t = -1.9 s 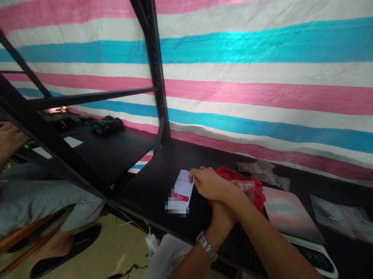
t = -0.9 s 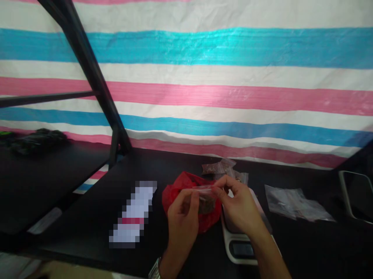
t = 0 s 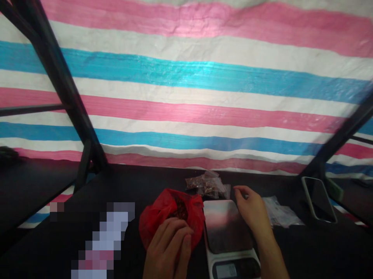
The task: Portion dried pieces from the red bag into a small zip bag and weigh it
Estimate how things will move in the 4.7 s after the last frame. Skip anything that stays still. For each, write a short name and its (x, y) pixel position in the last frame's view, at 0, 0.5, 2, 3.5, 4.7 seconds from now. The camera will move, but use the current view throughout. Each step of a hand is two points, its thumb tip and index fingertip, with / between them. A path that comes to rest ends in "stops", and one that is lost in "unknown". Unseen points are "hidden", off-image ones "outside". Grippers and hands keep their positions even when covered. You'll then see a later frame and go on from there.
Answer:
small clear zip bag: (274, 211) (264, 206) (145, 233) (159, 236) (135, 241)
red plastic bag of dried pieces: (172, 216) (172, 216) (168, 223) (175, 219) (169, 228)
left hand: (186, 232)/(195, 235) (210, 258)/(217, 269) (161, 220)/(160, 212) (168, 220)/(167, 216) (145, 217)/(149, 211)
right hand: (236, 187)/(232, 186) (263, 219)/(258, 209) (173, 203)/(167, 206) (176, 210)/(179, 210) (171, 214)/(173, 214)

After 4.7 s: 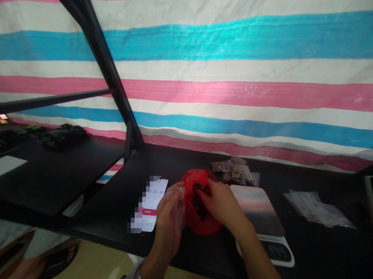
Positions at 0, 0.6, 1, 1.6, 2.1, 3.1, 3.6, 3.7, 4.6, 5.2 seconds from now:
small clear zip bag: (180, 205) (184, 223) (183, 212) (202, 207) (202, 198) (204, 236) (193, 220) (193, 218) (194, 200) (205, 207)
small clear plastic cup: hidden hidden (199, 195) (212, 187) (208, 186) hidden hidden hidden hidden (218, 187)
left hand: (183, 189)/(184, 185) (187, 203)/(185, 199) (187, 191)/(186, 190) (205, 198)/(199, 187) (206, 197)/(200, 182) (210, 221)/(204, 211) (198, 209)/(195, 199) (199, 208)/(193, 198) (201, 196)/(187, 180) (208, 208)/(197, 189)
right hand: (200, 190)/(201, 190) (202, 199)/(205, 198) (204, 198)/(205, 202) (216, 180)/(215, 186) (208, 190)/(208, 188) (200, 182)/(201, 180) (201, 199)/(202, 202) (203, 197)/(203, 200) (214, 201)/(213, 204) (221, 184)/(218, 183)

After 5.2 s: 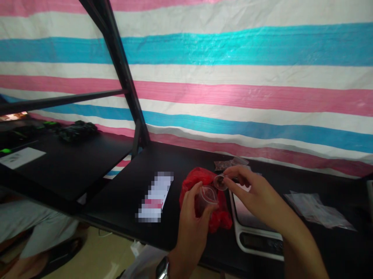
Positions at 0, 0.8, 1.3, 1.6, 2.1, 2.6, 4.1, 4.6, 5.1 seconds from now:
small clear zip bag: (207, 201) (180, 209) (188, 218) (183, 209) (180, 201) (205, 196) (224, 248) (205, 228) (210, 226)
small clear plastic cup: (220, 182) (213, 187) (198, 186) (199, 188) (202, 192) (214, 178) (216, 184) (219, 190) (215, 197)
left hand: (210, 202)/(200, 184) (192, 205)/(173, 190) (190, 209)/(184, 199) (185, 195)/(183, 192) (187, 197)/(175, 186) (211, 194)/(199, 180) (232, 245)/(221, 220) (212, 226)/(203, 211) (217, 219)/(207, 207)
right hand: (223, 179)/(221, 178) (213, 189)/(214, 188) (192, 189)/(192, 188) (196, 195)/(195, 198) (204, 189)/(204, 195) (218, 180)/(217, 173) (216, 185)/(212, 180) (221, 196)/(214, 192) (214, 204)/(211, 203)

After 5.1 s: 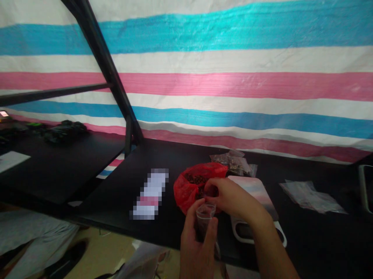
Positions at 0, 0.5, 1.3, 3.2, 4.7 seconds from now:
small clear zip bag: (206, 220) (202, 215) (204, 193) (182, 194) (204, 204)
small clear plastic cup: (210, 191) (209, 190) (207, 174) hidden (205, 186)
left hand: (212, 213)/(203, 200) (208, 213)/(194, 197) (210, 191)/(199, 176) (182, 182)/(176, 178) (209, 198)/(200, 179)
right hand: (210, 198)/(207, 196) (210, 186)/(208, 189) (215, 178)/(211, 168) unknown

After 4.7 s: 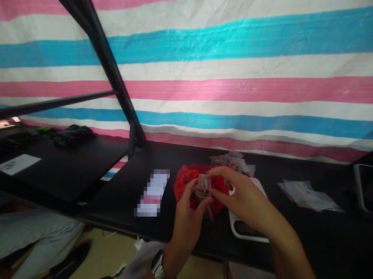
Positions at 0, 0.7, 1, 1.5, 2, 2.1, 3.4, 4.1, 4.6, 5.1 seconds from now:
small clear zip bag: (203, 201) (199, 204) (188, 195) (182, 189) (191, 190) (193, 190) (198, 200) (211, 191) (252, 193) (251, 191)
small clear plastic cup: (203, 184) (206, 181) (204, 179) (193, 178) (203, 172) (203, 173) hidden hidden (206, 178) (206, 178)
left hand: (208, 196)/(200, 179) (195, 194)/(195, 186) (187, 186)/(185, 182) (179, 178)/(180, 177) (194, 187)/(185, 178) (197, 188)/(189, 178) (197, 191)/(194, 167) (198, 182)/(206, 173) (200, 189)/(213, 192) (216, 217)/(224, 215)
right hand: (212, 189)/(205, 179) (208, 181)/(204, 177) (205, 178)/(206, 175) (192, 179)/(192, 177) (205, 170)/(205, 169) (206, 170)/(205, 169) (199, 188)/(197, 183) (221, 180)/(218, 183) (258, 177)/(255, 179) (276, 173)/(268, 175)

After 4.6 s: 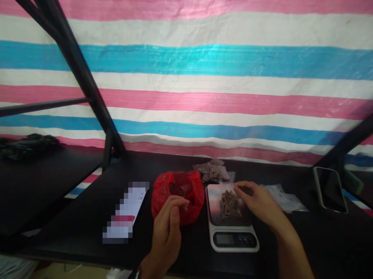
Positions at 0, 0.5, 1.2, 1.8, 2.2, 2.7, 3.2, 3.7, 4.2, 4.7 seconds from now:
left hand: (175, 204)/(189, 205) (191, 233)/(200, 230) (198, 232)/(208, 237) (197, 223)/(206, 231) (190, 220)/(199, 227) (206, 241)/(206, 236) (199, 225)/(209, 234) (202, 225)/(211, 234) (206, 222)/(215, 231) (205, 222)/(215, 231)
right hand: (235, 185)/(234, 187) (251, 180)/(246, 182) (248, 179)/(242, 181) (242, 185)/(236, 194) unknown

